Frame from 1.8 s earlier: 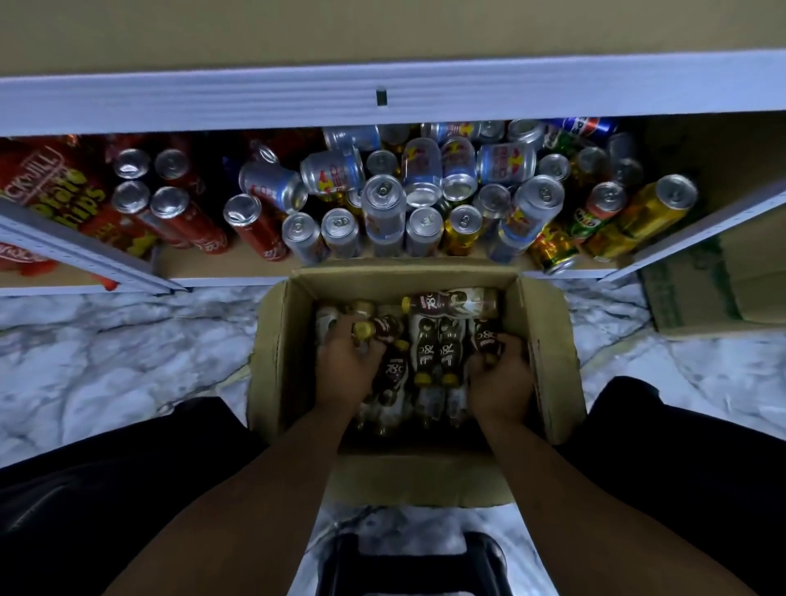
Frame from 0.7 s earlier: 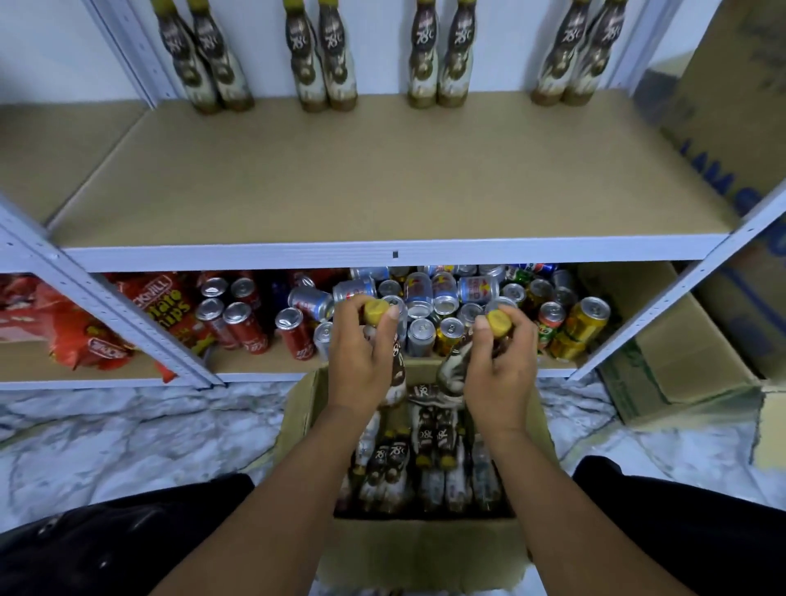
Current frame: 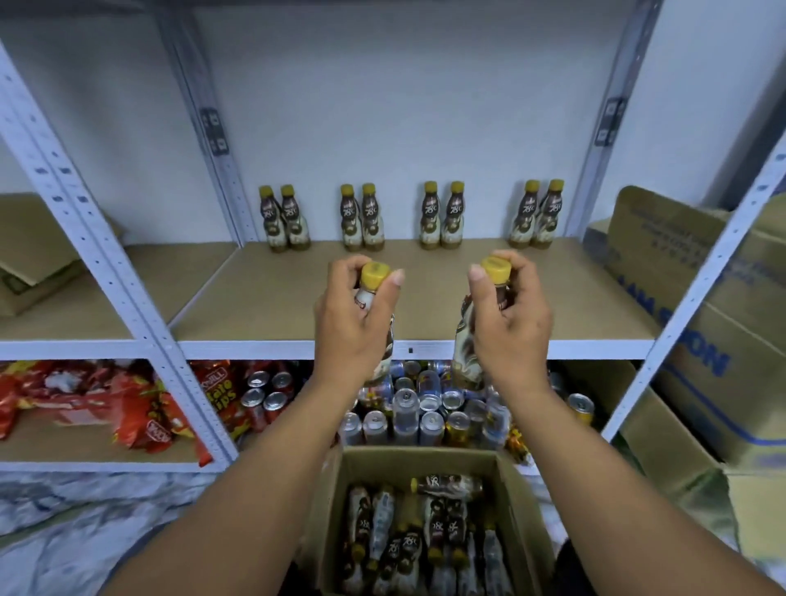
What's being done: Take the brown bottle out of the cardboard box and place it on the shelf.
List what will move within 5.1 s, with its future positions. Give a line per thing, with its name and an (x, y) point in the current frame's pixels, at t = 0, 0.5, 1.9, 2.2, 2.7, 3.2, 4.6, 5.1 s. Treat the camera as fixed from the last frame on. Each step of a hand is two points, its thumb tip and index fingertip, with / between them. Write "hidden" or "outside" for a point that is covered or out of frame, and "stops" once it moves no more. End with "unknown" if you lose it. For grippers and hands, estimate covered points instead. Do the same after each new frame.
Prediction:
brown coffee bottle with yellow cap: (375, 317) (357, 262) (367, 271) (367, 272) (367, 275) (371, 274) (387, 275) (387, 270)
brown coffee bottle with yellow cap: (479, 326) (452, 265) (440, 271) (441, 271) (444, 274) (444, 275) (418, 275) (416, 272)
left hand: (397, 274)/(378, 270) (372, 215)/(358, 213) (387, 267)/(344, 231) (380, 284)/(344, 244) (380, 292)/(349, 258) (382, 294)/(343, 247) (392, 293)/(371, 243) (389, 283)/(383, 223)
right hand: (474, 271)/(487, 259) (445, 216)/(456, 208) (424, 262)/(466, 229) (426, 276)/(469, 244) (432, 291)/(461, 255) (433, 298)/(461, 261) (414, 291)/(432, 253) (416, 282)/(428, 230)

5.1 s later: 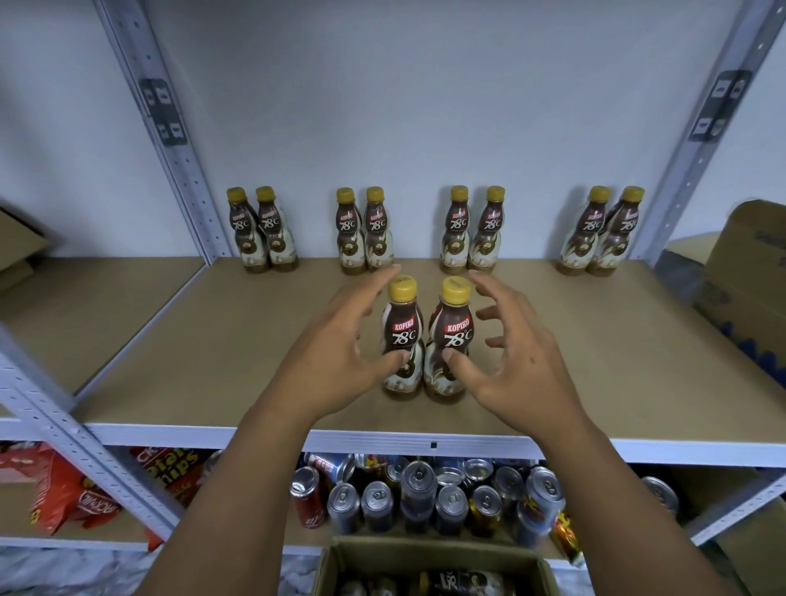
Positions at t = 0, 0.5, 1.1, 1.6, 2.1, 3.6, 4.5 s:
brown coffee bottle with yellow cap: (403, 338) (404, 340) (310, 318) (265, 284) (261, 276) (259, 271) (255, 271)
brown coffee bottle with yellow cap: (450, 340) (450, 340) (349, 315) (297, 283) (293, 274) stops
left hand: (406, 355)/(399, 263) (405, 350)/(402, 275) (308, 326)/(295, 257) (261, 290)/(246, 227) (255, 280)/(239, 218) (253, 278)/(239, 216) (321, 429)/(306, 414)
right hand: (448, 354)/(471, 274) (444, 356)/(462, 281) (338, 324)/(345, 256) (287, 287)/(289, 231) (283, 277)/(286, 224) (281, 274)/(285, 218) (386, 441)/(401, 414)

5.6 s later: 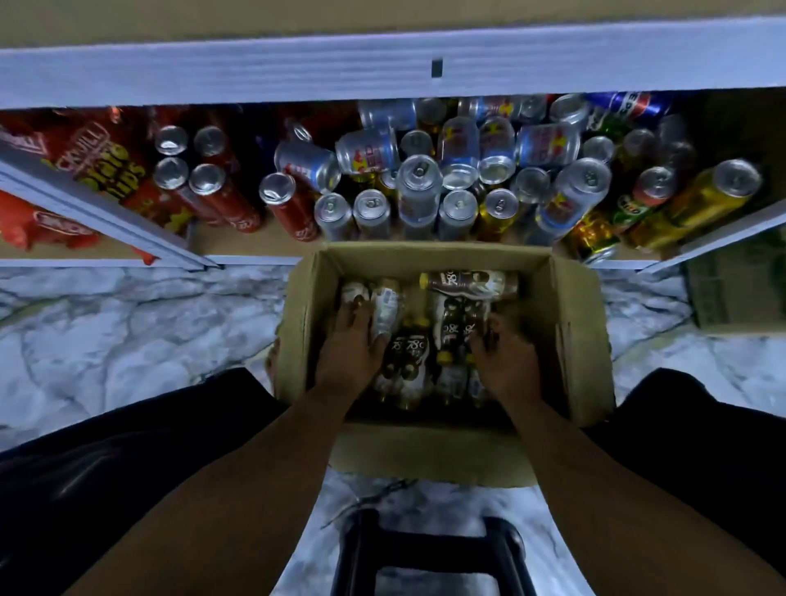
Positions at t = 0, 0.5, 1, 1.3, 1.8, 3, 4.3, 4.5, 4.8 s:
brown coffee bottle with yellow cap: (354, 305) (360, 309) (364, 290) (361, 263) (324, 272) outside outside outside outside
brown coffee bottle with yellow cap: (476, 326) (487, 321) (505, 303) (531, 274) (592, 318) outside outside outside outside
left hand: (382, 331)/(366, 300) (377, 324)/(351, 306) (379, 285)/(358, 280) (375, 255)/(336, 239) (294, 224)/(226, 114) unknown
right hand: (470, 331)/(481, 322) (487, 333)/(518, 318) (501, 296)/(525, 281) (541, 248)/(575, 221) (651, 215)/(729, 143) unknown

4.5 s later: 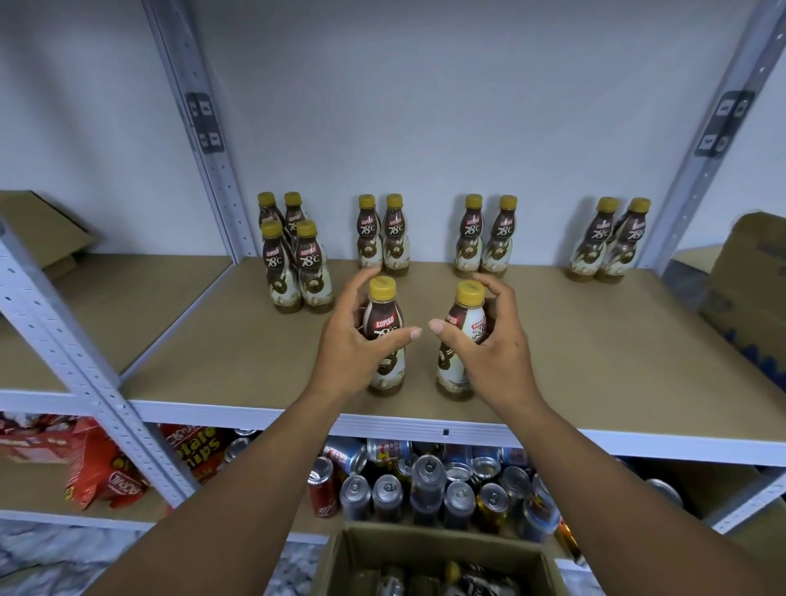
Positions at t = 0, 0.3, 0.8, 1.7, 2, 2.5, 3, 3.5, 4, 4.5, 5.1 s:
brown coffee bottle with yellow cap: (384, 337) (384, 337) (385, 336) (385, 336) (384, 335) (393, 336) (399, 338) (400, 337) (399, 308) (400, 277) (402, 271)
brown coffee bottle with yellow cap: (462, 339) (463, 339) (463, 339) (460, 337) (459, 336) (449, 336) (443, 339) (443, 338) (435, 308) (432, 277) (433, 270)
left hand: (421, 336)/(383, 270) (411, 350)/(358, 274) (392, 352)/(359, 294) (389, 352)/(353, 292) (388, 354)/(351, 291) (399, 358)/(363, 292) (407, 346)/(368, 270) (404, 350)/(409, 281) (403, 316)/(398, 253) (401, 287)/(400, 229) (402, 281)/(400, 224)
right hand: (433, 326)/(467, 280) (443, 345)/(490, 279) (451, 354)/(484, 300) (435, 355)/(492, 295) (440, 357)/(491, 297) (441, 359)/(465, 307) (434, 343)/(478, 275) (432, 353)/(451, 282) (428, 317)/(445, 256) (426, 286)/(440, 231) (428, 280)/(441, 226)

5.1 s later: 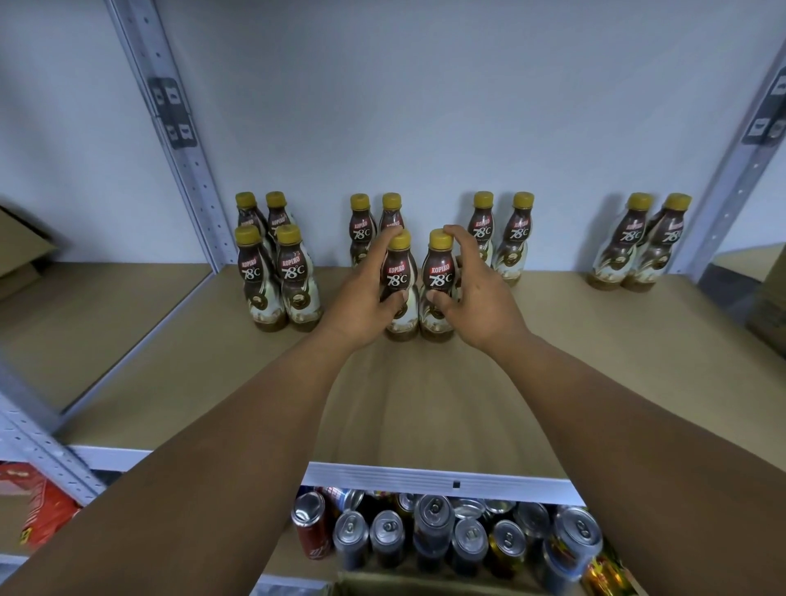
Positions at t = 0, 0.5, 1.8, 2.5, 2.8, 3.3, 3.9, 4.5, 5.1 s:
left hand: (401, 294)/(398, 228) (401, 294)/(398, 228) outside outside outside outside outside outside/(395, 564) outside/(412, 560)
right hand: (432, 293)/(447, 230) (432, 293)/(447, 230) outside outside outside outside outside outside/(576, 586) outside

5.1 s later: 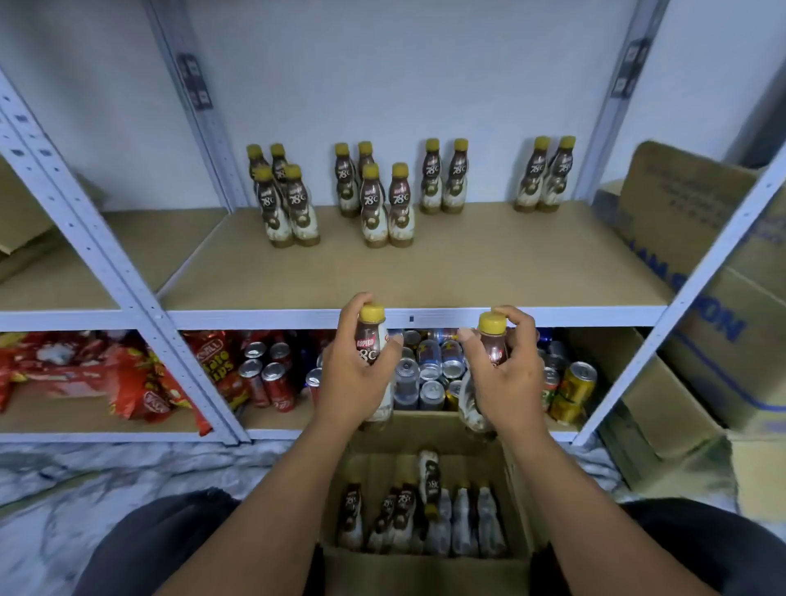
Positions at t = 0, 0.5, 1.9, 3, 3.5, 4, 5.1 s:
brown coffee bottle with yellow cap: (375, 365) (371, 277) (395, 249) stops
brown coffee bottle with yellow cap: (484, 372) (497, 275) (467, 245) (466, 248) (459, 242) (458, 242) (444, 243)
left hand: (399, 336)/(378, 301) (397, 249)/(376, 201) (418, 242)/(383, 190) (408, 272)/(367, 224) (412, 270)/(364, 217) (412, 268)/(367, 218) (412, 268)/(371, 212)
right hand: (467, 331)/(489, 314) (474, 231)/(502, 203) (451, 227)/(480, 199) (449, 272)/(486, 233) (435, 260)/(487, 224) (441, 260)/(483, 224) (434, 267)/(459, 225)

